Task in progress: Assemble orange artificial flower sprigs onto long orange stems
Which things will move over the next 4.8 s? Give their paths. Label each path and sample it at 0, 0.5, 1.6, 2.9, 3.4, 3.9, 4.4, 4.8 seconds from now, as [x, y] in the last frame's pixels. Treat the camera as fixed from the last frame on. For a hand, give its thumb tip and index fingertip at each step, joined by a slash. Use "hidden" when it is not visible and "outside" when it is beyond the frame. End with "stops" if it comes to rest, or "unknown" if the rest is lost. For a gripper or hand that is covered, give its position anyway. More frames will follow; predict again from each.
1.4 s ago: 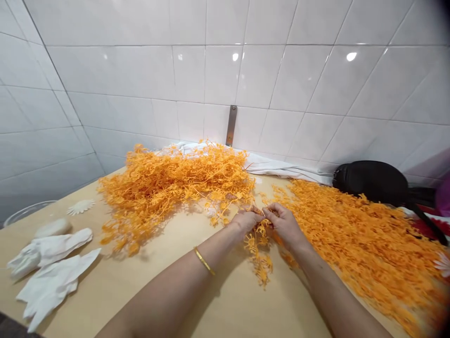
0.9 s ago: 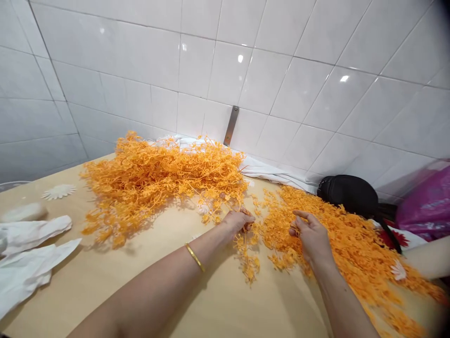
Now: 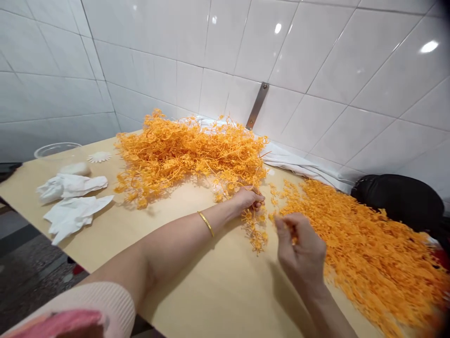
orange flower sprig with branching stem: [255, 222] [254, 225] [248, 221] [280, 229] [285, 228] [278, 219] [270, 220] [277, 220]
left hand: [263, 199]/[261, 199] [265, 199]/[261, 198] [264, 191]/[258, 194] [286, 217]/[278, 216] [286, 217]/[284, 213] [275, 203]/[280, 208] [284, 217]/[275, 213] [289, 222]/[287, 219]
right hand: [277, 221]/[278, 226] [267, 218]/[273, 203] [272, 220]/[275, 236] unknown

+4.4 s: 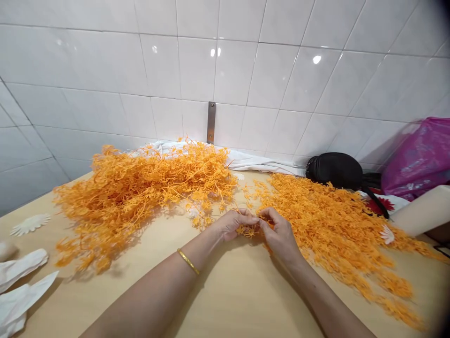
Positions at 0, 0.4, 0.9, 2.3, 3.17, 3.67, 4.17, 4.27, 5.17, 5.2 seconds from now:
orange flower sprig with branching stem: [248, 228] [254, 225] [248, 224] [242, 218] [247, 224] [243, 218] [237, 226] [241, 226] [130, 56] [124, 55]
left hand: [258, 220]/[251, 219] [263, 224]/[262, 222] [258, 219]/[255, 216] [245, 204]/[252, 206] [249, 211]/[246, 214] [245, 205]/[251, 207] [242, 203]/[251, 212] [245, 203]/[252, 214] [209, 136]/[195, 151] [209, 155]/[190, 173]
right hand: [259, 218]/[259, 221] [259, 215]/[262, 222] [285, 203]/[287, 204] [247, 216]/[246, 217] [246, 227]/[248, 240] [248, 220]/[248, 222] [231, 235]/[240, 250] [242, 229]/[244, 240] [236, 204]/[224, 205] [235, 205]/[221, 206]

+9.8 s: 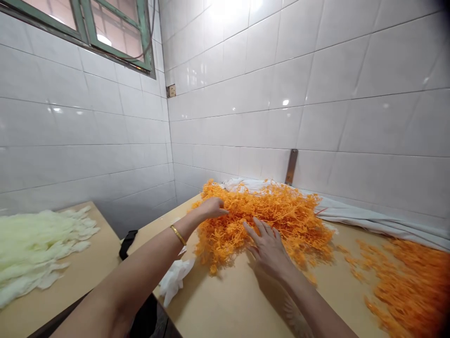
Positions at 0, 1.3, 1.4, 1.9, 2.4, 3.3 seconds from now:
white fabric daisy petal disc: [298, 315] [294, 317] [308, 317] [379, 331] [365, 333] [365, 333]
right hand: [254, 244]/[246, 225] [307, 326]/[294, 310] [312, 324]/[302, 320] [383, 326]/[371, 333] [355, 295]/[343, 295] [304, 249]/[301, 237]

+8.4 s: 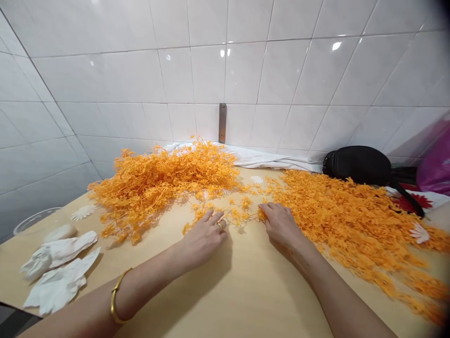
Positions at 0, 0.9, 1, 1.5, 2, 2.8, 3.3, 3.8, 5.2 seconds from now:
left hand: [220, 239]/[221, 240] [252, 203]/[252, 203] [249, 200]/[250, 200] [247, 201]/[249, 200] [251, 206]/[247, 207] [258, 211]/[256, 211] [265, 216]/[264, 216] [256, 208]/[253, 209] [265, 217]/[259, 218]
right hand: [269, 218]/[258, 210] [261, 207]/[258, 212] [263, 205]/[260, 212] [258, 206]/[262, 210] [262, 205]/[260, 205] [257, 209]/[258, 216] [280, 194]/[281, 204] [262, 202]/[262, 208] [279, 193]/[279, 206]

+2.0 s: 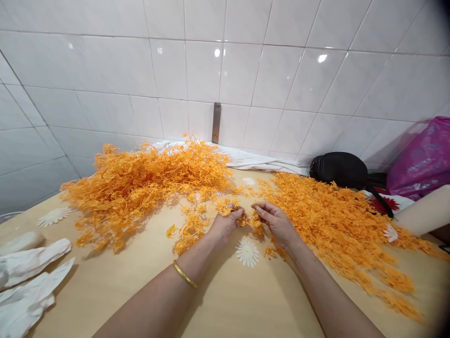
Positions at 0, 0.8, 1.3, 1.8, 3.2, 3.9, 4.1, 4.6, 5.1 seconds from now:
left hand: [244, 210]/[240, 210] [252, 215]/[250, 215] [259, 220]/[257, 220] [249, 212]/[246, 212] [259, 221]/[253, 222] [246, 209]/[243, 212] [244, 209]/[242, 213] [240, 206]/[236, 213] [234, 203]/[240, 208]
right hand: [255, 208]/[253, 208] [250, 213]/[250, 219] [273, 197]/[274, 208] [256, 205]/[255, 211] [272, 197]/[271, 209] [246, 213]/[248, 216] [245, 212]/[248, 217] [261, 209]/[261, 214] [264, 207]/[261, 201]

